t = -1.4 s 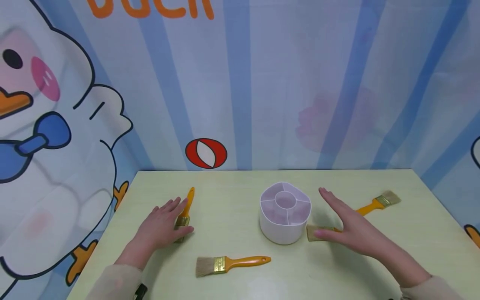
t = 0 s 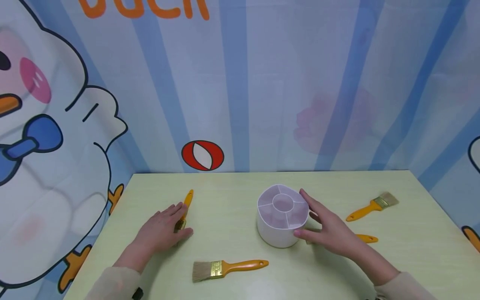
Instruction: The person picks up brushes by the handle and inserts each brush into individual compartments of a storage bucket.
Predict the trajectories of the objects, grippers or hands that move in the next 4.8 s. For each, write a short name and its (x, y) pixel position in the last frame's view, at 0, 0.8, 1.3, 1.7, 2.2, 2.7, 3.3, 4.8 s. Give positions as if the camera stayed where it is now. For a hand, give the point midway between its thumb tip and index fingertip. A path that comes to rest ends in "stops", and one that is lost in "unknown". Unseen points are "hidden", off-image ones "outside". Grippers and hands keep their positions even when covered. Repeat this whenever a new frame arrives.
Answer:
orange-handled paintbrush: (184, 216) (181, 218) (183, 221) (182, 220) (186, 223) (194, 227) (199, 226) (205, 222)
left hand: (193, 214) (186, 215) (193, 216) (187, 215) (187, 220) (196, 225) (200, 224) (205, 220)

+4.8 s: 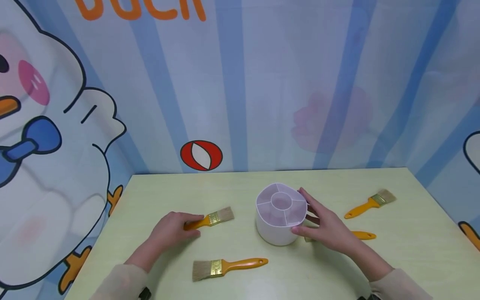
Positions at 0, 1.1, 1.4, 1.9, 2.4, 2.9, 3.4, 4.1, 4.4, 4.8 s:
orange-handled paintbrush: (205, 222) (209, 207) (216, 195) (245, 173) (262, 160) (270, 171) (273, 179) (274, 185) stops
left hand: (205, 220) (209, 205) (217, 193) (243, 173) (259, 160) (267, 169) (271, 178) (273, 184) stops

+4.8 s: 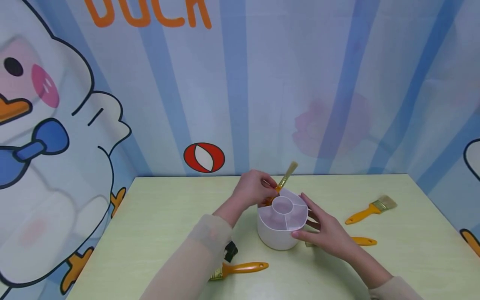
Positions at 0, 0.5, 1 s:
left hand: (274, 188) (271, 184) (260, 189)

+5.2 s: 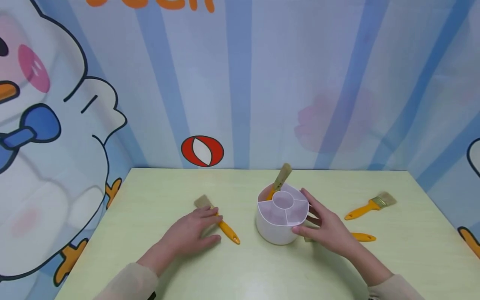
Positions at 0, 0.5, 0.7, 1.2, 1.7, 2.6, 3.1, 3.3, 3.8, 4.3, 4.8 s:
orange-handled paintbrush: (218, 221) (219, 220) (219, 220) (220, 217) (220, 215) (217, 211) (217, 211) (216, 211) (214, 209) (220, 198) (248, 182)
left hand: (223, 222) (223, 217) (223, 217) (220, 211) (220, 208) (220, 204) (218, 204) (219, 205) (217, 204) (222, 194) (249, 179)

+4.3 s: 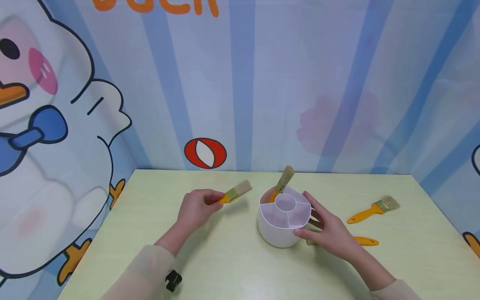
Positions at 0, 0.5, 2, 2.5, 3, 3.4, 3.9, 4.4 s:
orange-handled paintbrush: (222, 200) (251, 184) (291, 187) (295, 198) (292, 201) (287, 204) stops
left hand: (225, 196) (251, 181) (288, 183) (293, 192) (291, 194) (277, 191) (260, 191) (263, 198)

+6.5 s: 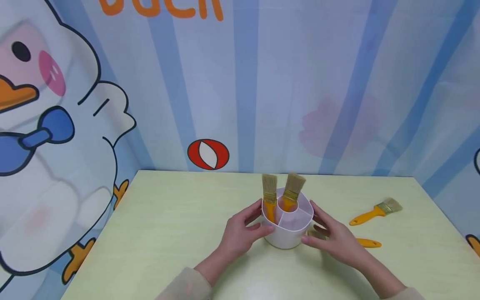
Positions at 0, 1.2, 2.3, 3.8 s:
right hand: (300, 212) (329, 232) stops

